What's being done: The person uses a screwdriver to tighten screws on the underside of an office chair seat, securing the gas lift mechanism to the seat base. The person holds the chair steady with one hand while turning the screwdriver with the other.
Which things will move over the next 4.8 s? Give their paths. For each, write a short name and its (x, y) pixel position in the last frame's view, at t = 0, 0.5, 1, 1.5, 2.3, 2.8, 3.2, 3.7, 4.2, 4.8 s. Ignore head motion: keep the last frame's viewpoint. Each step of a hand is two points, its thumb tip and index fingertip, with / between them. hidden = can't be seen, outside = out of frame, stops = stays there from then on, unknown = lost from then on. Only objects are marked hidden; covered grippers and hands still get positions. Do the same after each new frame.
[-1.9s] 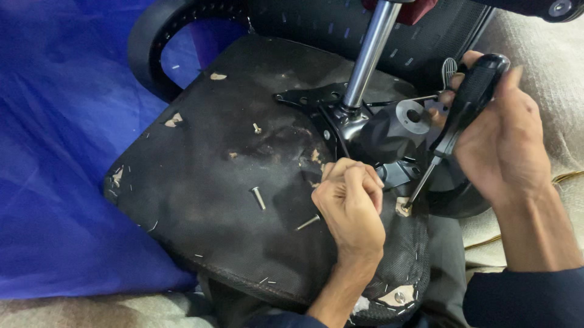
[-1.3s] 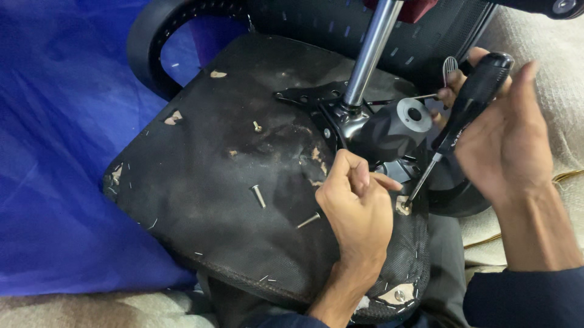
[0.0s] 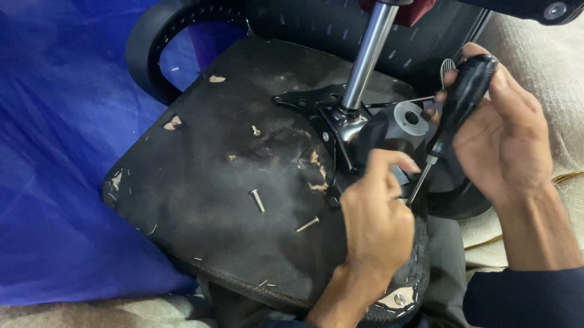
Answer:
black-handled screwdriver: (452, 121) (455, 120) (451, 121) (449, 121) (457, 124) (452, 120) (445, 119) (436, 119) stops
left hand: (387, 201)/(405, 170) (455, 179)/(421, 165) (427, 174)/(431, 167) (427, 175)/(429, 168) (433, 178)/(427, 174) (428, 178)/(423, 175) (437, 182)/(422, 176) (427, 178)/(417, 178) (422, 174)/(414, 177) (429, 178)/(415, 174)
right hand: (498, 71)/(468, 47) (510, 75)/(471, 57) (498, 73)/(466, 50) (495, 80)/(457, 63) (483, 91)/(471, 80) (477, 86)/(457, 85) (480, 81)/(446, 79) (474, 87)/(440, 69) (464, 86)/(431, 68) (468, 84)/(432, 74)

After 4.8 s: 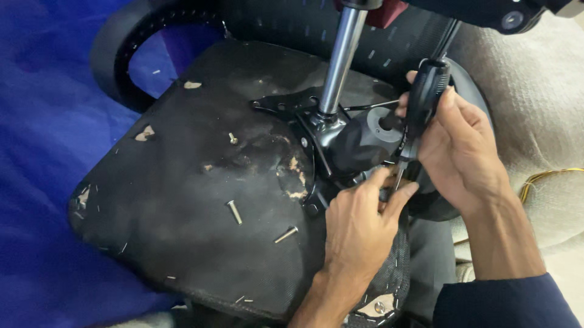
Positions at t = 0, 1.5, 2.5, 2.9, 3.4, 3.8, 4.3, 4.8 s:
left hand: (413, 185)/(399, 180) (398, 178)/(401, 179) (402, 180)/(399, 180) (397, 178)/(400, 175) (397, 180)/(403, 177) (396, 185)/(401, 186) (399, 184)/(402, 182) (403, 177)/(406, 178)

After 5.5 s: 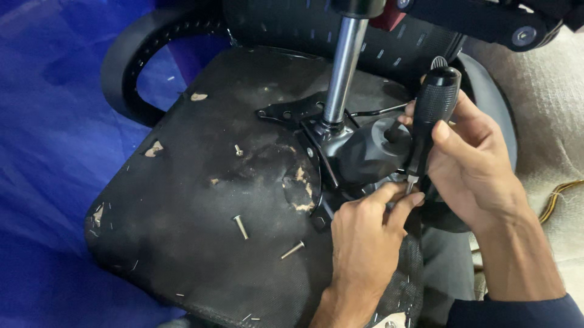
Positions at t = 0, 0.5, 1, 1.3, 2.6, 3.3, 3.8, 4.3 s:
black-handled screwdriver: (424, 133) (424, 133) (423, 135) (423, 133) (459, 150) (452, 150) (470, 151) (455, 150)
left hand: (419, 191)/(414, 189) (413, 193)/(412, 195) (413, 192)/(409, 190) (409, 186)/(410, 190) (476, 174)/(441, 147) (451, 182)/(441, 155) (449, 191)/(441, 173) (456, 191)/(436, 165)
right hand: (438, 119)/(415, 90) (449, 116)/(426, 87) (430, 130)/(413, 104) (459, 103)/(421, 82) (466, 127)/(454, 96) (494, 122)/(465, 91) (507, 128)/(478, 95) (482, 133)/(463, 82)

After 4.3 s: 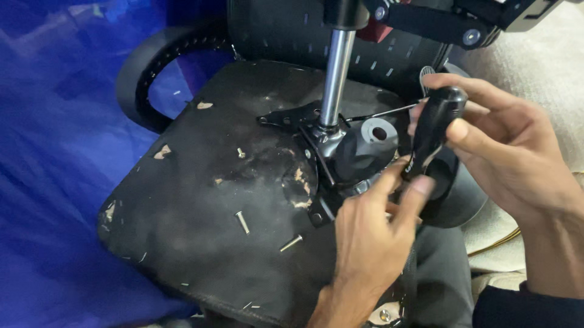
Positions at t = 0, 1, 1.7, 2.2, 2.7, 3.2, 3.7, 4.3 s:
black-handled screwdriver: (427, 146) (420, 141) (413, 140) (413, 140) (416, 140) (416, 138) stops
left hand: (428, 182)/(413, 160) (404, 171)/(424, 176) (406, 173)/(422, 181) (404, 171)/(422, 181) (406, 171)/(423, 184) (404, 169)/(424, 181) (396, 169)/(421, 187) (403, 171)/(419, 183)
right hand: (448, 128)/(432, 84) (430, 132)/(424, 79) (411, 128)/(406, 97) (408, 125)/(404, 95) (412, 129)/(405, 97) (431, 112)/(415, 96) (439, 112)/(421, 86) (432, 118)/(415, 91)

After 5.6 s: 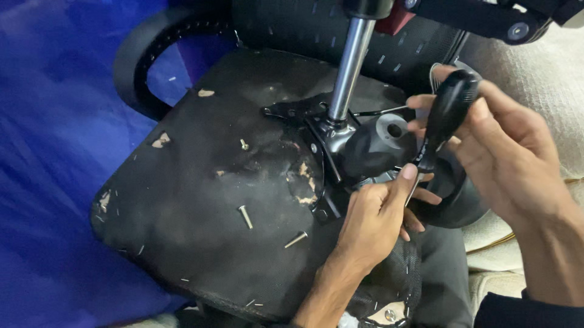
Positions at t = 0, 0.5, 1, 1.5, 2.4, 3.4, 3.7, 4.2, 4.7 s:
black-handled screwdriver: (437, 134) (436, 132) (443, 133) (436, 132) (434, 133) (450, 139) (444, 131) (436, 126) (427, 125)
left hand: (412, 168)/(432, 183) (415, 168)/(431, 181) (420, 171)/(430, 191) (422, 174)/(432, 186) (421, 184)/(429, 184) (425, 190)/(425, 182) (430, 192)/(417, 178) (417, 186)/(418, 184) (415, 181)/(418, 181)
right hand: (474, 110)/(445, 82) (483, 101)/(439, 88) (488, 101)/(440, 88) (500, 93)/(440, 86) (457, 112)/(433, 87) (493, 97)/(452, 89) (468, 111)/(442, 76) (467, 107)/(440, 81) (463, 107)/(436, 95)

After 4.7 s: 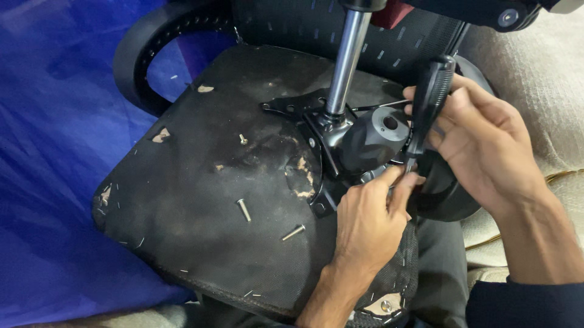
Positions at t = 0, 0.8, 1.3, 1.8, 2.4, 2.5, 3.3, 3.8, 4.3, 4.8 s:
black-handled screwdriver: (424, 120) (429, 123) (429, 123) (433, 125) (426, 126) (432, 125) (446, 129) (443, 128) (438, 131) (438, 126)
gas lift mechanism with black mounting plate: (339, 128) (339, 128) (339, 128) (339, 128) (339, 131) (340, 132) (320, 126) (304, 120) (321, 119) (322, 119)
left hand: (414, 176)/(416, 176) (414, 177)/(418, 176) (413, 178)/(420, 176) (393, 156)/(383, 150) (408, 162)/(353, 117) (403, 161)/(355, 116) (368, 148)/(319, 102) (341, 149)/(298, 102) (351, 130)/(313, 109) (343, 137)/(310, 115)
right hand: (460, 102)/(434, 91) (460, 89)/(423, 80) (455, 80)/(432, 82) (448, 93)/(432, 67) (454, 79)/(431, 84) (464, 76)/(441, 84) (506, 78)/(454, 75) (482, 85)/(468, 74) (478, 89)/(451, 89) (486, 87)/(466, 87)

